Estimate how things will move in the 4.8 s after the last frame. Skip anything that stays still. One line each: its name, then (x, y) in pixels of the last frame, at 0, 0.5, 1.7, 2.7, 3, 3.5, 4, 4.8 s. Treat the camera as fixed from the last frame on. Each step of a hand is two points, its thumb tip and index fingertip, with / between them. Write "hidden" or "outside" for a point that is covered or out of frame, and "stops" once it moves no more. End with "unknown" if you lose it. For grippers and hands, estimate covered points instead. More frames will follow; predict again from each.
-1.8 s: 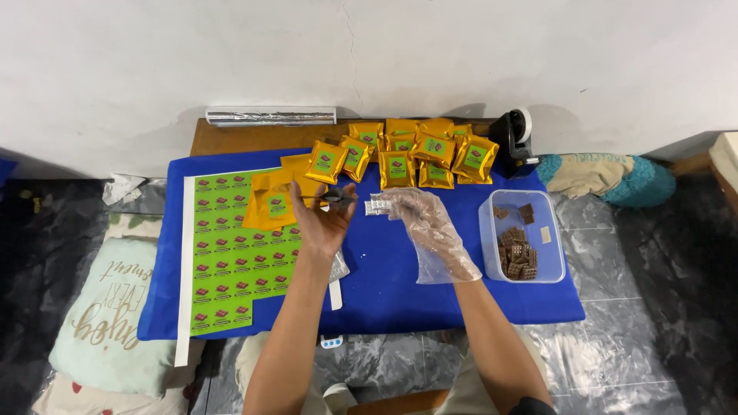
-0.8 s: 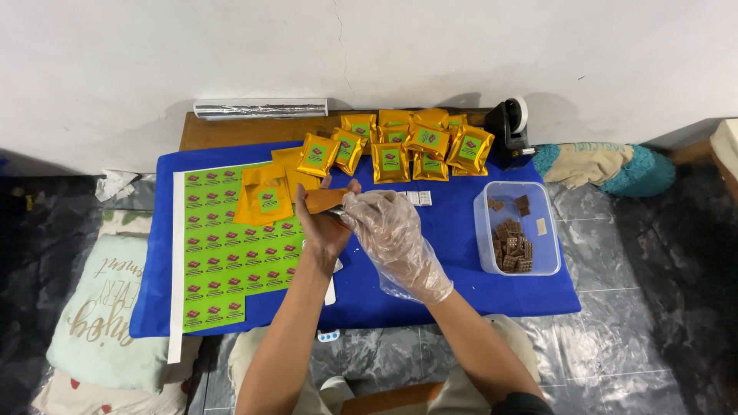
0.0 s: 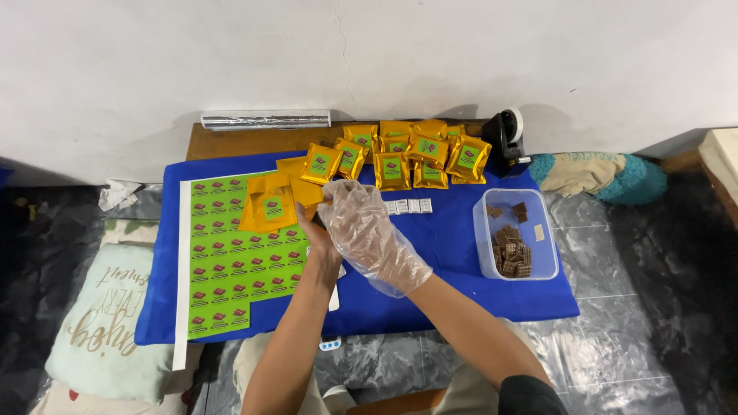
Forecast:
gold foil pouch with green label: (314, 209) (324, 211) (335, 212) (337, 208) (333, 209) (324, 207) stops
left hand: (297, 201)/(326, 192) (290, 199)/(321, 192) (299, 196)/(333, 192) (305, 193)/(341, 192) (301, 192)/(335, 188) (284, 197)/(323, 183) stops
right hand: (323, 198)/(332, 185) (332, 245)/(334, 225) (330, 241)/(353, 182) (331, 228)/(349, 178) (339, 220)/(353, 172) (384, 185)/(387, 184) (368, 214)/(366, 193) (377, 205)/(371, 202)

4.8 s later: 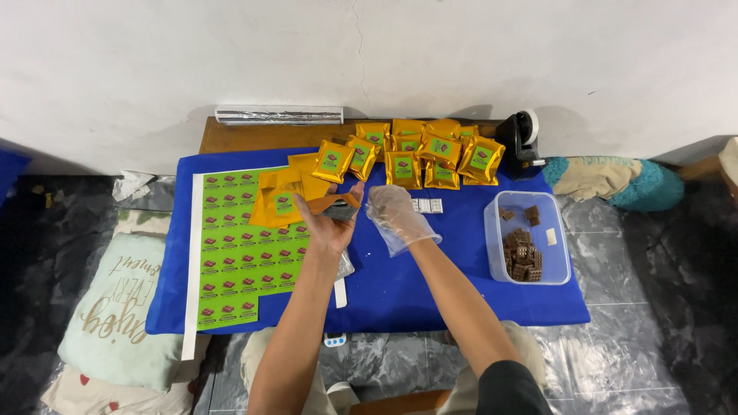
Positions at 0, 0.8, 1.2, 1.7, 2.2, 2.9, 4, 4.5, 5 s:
gold foil pouch with green label: (332, 205) (336, 206) (336, 204) (350, 201) (386, 197) (385, 208) stops
small white sachet: hidden (382, 196) (359, 207) hidden hidden hidden hidden hidden hidden
left hand: (296, 193)/(336, 182) (296, 192)/(337, 184) (297, 187)/(337, 188) (310, 185)/(345, 190) (387, 211)/(380, 204) (382, 219)/(375, 219) (378, 217)/(380, 209) (379, 220)/(385, 214) (382, 218)/(386, 216)
right hand: (386, 205)/(380, 202) (389, 197)/(384, 198) (369, 206)/(372, 198) (370, 197)/(375, 203) (411, 193)/(412, 187) (398, 197)/(402, 198) (378, 218)/(390, 206) (377, 217)/(397, 197) (381, 215)/(396, 199)

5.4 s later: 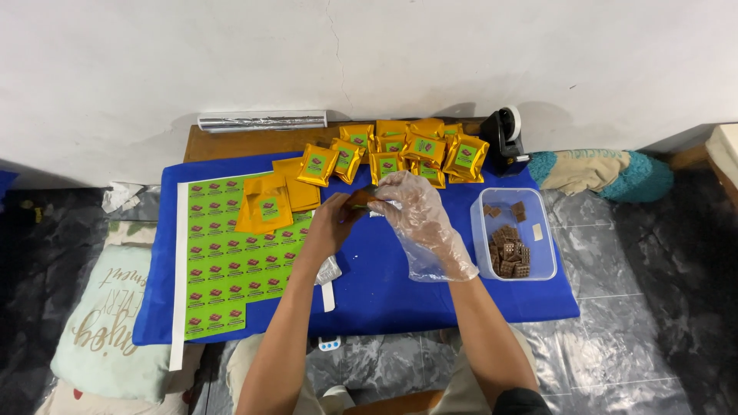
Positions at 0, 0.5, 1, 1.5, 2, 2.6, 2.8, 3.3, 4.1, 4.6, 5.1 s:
gold foil pouch with green label: (363, 199) (363, 204) (367, 215) (365, 212) (363, 214) (367, 212) (365, 212) (358, 206) stops
small white sachet: hidden (376, 211) hidden hidden hidden (390, 184) (401, 186) (395, 191) (400, 184) (382, 214) (375, 207)
left hand: (362, 213)/(353, 213) (367, 214)/(357, 212) (352, 210)/(361, 200) (351, 210)/(359, 198) (353, 211)/(358, 198) (355, 209)/(361, 197) (354, 210)/(360, 198) (346, 208)/(354, 195) (336, 216)/(357, 199) (347, 214)/(360, 198) (346, 212)/(356, 198)
right hand: (372, 203)/(374, 199) (379, 184)/(386, 185) (378, 201)/(383, 192) (393, 193)/(396, 197) (387, 193)/(383, 201) (392, 183)/(403, 179) (401, 187)/(405, 184) (393, 200)/(396, 187) (399, 190)/(404, 184) (386, 212)/(389, 210) (380, 204)/(385, 199)

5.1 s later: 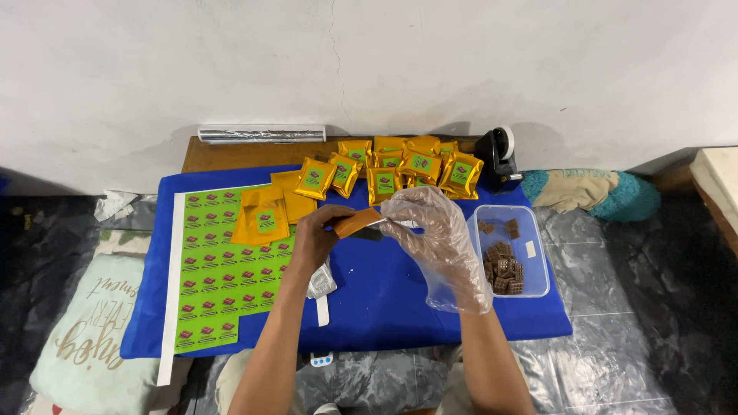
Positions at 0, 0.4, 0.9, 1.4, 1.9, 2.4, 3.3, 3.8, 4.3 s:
gold foil pouch with green label: (357, 222) (358, 218) (372, 217) (368, 225) (361, 228) (352, 215) (359, 220) stops
left hand: (344, 226)/(355, 212) (347, 221)/(355, 211) (354, 222)/(352, 205) (364, 234)/(369, 223) (359, 232)/(368, 216) (345, 218)/(347, 203) (357, 224)/(356, 206) (348, 230)/(360, 208) (349, 229)/(359, 208)
right hand: (380, 220)/(385, 215) (386, 214)/(380, 212) (402, 217)/(406, 214) (376, 226)/(386, 230) (370, 227)/(371, 223) (339, 264)/(359, 233) (348, 256)/(380, 248) (346, 258)/(382, 219) (357, 254)/(374, 227)

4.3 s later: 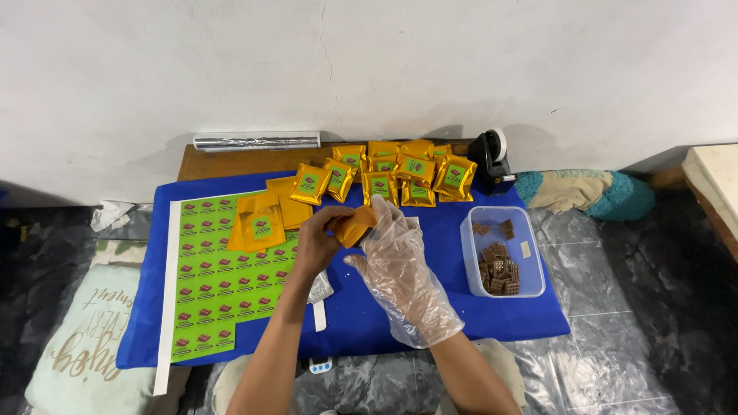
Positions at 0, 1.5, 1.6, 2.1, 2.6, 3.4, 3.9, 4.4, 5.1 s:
gold foil pouch with green label: (353, 226) (360, 217) (359, 224) (362, 220) (356, 213) (356, 204) (362, 205) (356, 224) (362, 230)
left hand: (344, 232)/(353, 211) (369, 235)/(359, 233) (368, 238)/(359, 236) (357, 238)/(353, 240) (357, 229)/(347, 242) (352, 227)/(352, 216) (356, 232)/(356, 231) (340, 224)/(347, 214) (346, 228)/(352, 214)
right hand: (352, 257)/(369, 230) (359, 240)/(364, 229) (379, 248)/(370, 237) (369, 242)/(372, 231) (350, 235)/(360, 237) (355, 231)/(363, 235) (352, 225)/(360, 223) (384, 236)/(382, 216) (393, 226)/(393, 224)

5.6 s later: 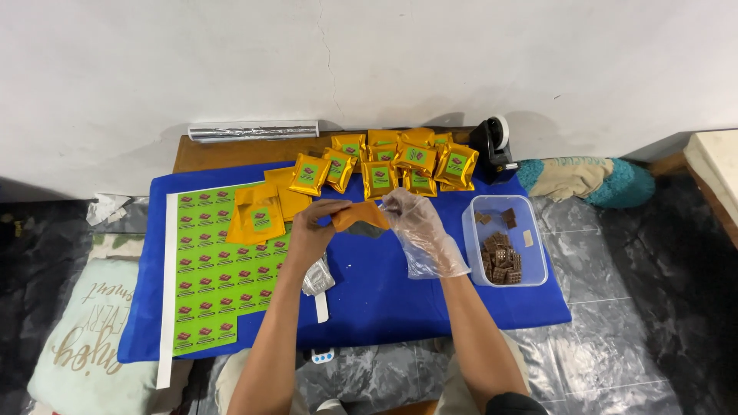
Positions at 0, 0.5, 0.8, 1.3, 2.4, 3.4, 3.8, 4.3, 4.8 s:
right hand: (384, 212)/(385, 206) (389, 216)/(382, 199) (389, 205)/(388, 198) (379, 218)/(379, 206) (372, 213)/(371, 219) (373, 215)/(367, 215) (385, 212)/(387, 193) (379, 218)/(378, 194) (389, 219)/(394, 207)

